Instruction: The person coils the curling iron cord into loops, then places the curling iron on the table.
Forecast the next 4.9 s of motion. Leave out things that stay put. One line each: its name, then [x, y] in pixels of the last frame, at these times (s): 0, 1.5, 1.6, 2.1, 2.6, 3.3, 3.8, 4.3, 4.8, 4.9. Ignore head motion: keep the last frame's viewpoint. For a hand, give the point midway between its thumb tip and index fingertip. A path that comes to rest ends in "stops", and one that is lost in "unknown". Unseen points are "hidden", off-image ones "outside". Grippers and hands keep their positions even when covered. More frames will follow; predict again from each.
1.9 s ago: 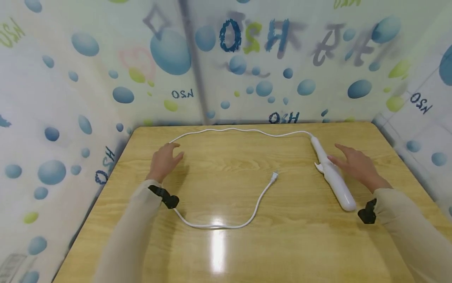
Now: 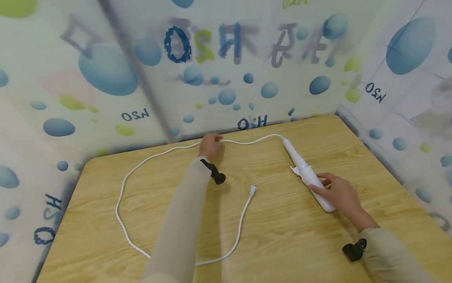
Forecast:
white curling iron with cord: [307, 173] [306, 164] [305, 163] [292, 146] [282, 137] [267, 127] [257, 167] [256, 187] [254, 171] [254, 168]
left hand: [217, 141] [212, 141] [211, 143] [207, 157] [209, 173] [228, 181] [215, 176] [209, 160] [204, 159] [204, 161]
right hand: [309, 181] [306, 171] [306, 169] [299, 152] [290, 141] [277, 131] [269, 166] [267, 182] [266, 169] [266, 166]

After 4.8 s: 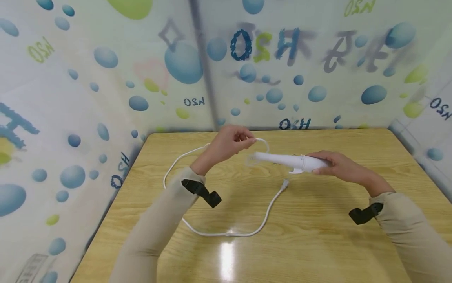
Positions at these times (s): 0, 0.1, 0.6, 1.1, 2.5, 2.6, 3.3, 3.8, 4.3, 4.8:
white curling iron with cord: [295, 161] [295, 158] [297, 148] [298, 147] [300, 163] [299, 168] [297, 184] [293, 170] [293, 155] [291, 154]
left hand: [252, 142] [252, 144] [252, 162] [250, 166] [242, 158] [241, 160] [241, 156] [246, 161] [249, 172] [258, 182]
right hand: [306, 164] [306, 161] [310, 151] [312, 149] [314, 164] [313, 167] [310, 180] [307, 170] [306, 159] [304, 157]

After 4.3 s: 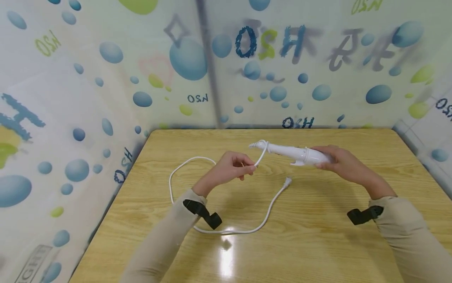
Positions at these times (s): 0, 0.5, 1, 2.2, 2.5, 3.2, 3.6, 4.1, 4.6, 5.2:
white curling iron with cord: [297, 153] [295, 152] [297, 150] [309, 148] [311, 150] [304, 177] [299, 184] [293, 179] [295, 170] [301, 150]
left hand: [252, 169] [261, 180] [262, 171] [246, 156] [248, 156] [248, 152] [250, 148] [257, 146] [268, 158] [261, 162]
right hand: [310, 157] [308, 155] [310, 153] [323, 153] [327, 154] [321, 175] [313, 182] [305, 179] [304, 172] [312, 155]

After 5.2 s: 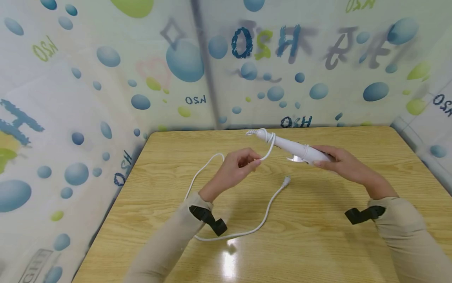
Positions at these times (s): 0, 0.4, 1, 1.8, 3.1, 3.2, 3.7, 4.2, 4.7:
white curling iron with cord: [298, 149] [299, 149] [299, 158] [302, 158] [288, 191] [288, 190] [291, 172] [292, 158] [296, 154]
left hand: [258, 162] [253, 163] [248, 160] [243, 156] [254, 159] [255, 159] [261, 161] [255, 161] [253, 160]
right hand: [309, 154] [311, 153] [310, 159] [314, 160] [298, 190] [297, 188] [299, 174] [301, 161] [305, 157]

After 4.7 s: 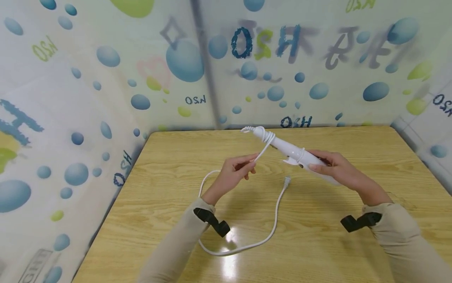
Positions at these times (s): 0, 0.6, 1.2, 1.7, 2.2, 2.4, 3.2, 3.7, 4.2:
white curling iron with cord: [296, 154] [305, 146] [298, 169] [294, 192] [289, 197] [288, 193] [293, 158] [295, 152] [303, 149]
left hand: [253, 160] [245, 160] [243, 158] [244, 159] [251, 154] [256, 156] [257, 159] [249, 158] [248, 160]
right hand: [305, 157] [313, 152] [308, 170] [305, 190] [299, 194] [297, 192] [301, 162] [303, 157] [309, 155]

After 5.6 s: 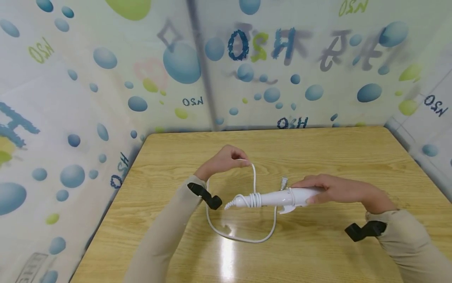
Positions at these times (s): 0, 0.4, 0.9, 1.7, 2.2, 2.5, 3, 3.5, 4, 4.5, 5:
white curling iron with cord: [284, 198] [282, 196] [285, 182] [291, 155] [293, 158] [297, 153] [305, 149] [291, 168] [284, 192] [280, 200] [280, 201]
left hand: [246, 164] [254, 164] [260, 166] [249, 159] [251, 157] [248, 158] [242, 166] [236, 163] [240, 162] [248, 169] [250, 159]
right hand: [294, 194] [291, 194] [292, 182] [300, 160] [302, 162] [306, 158] [312, 155] [302, 171] [295, 190] [291, 195] [289, 199]

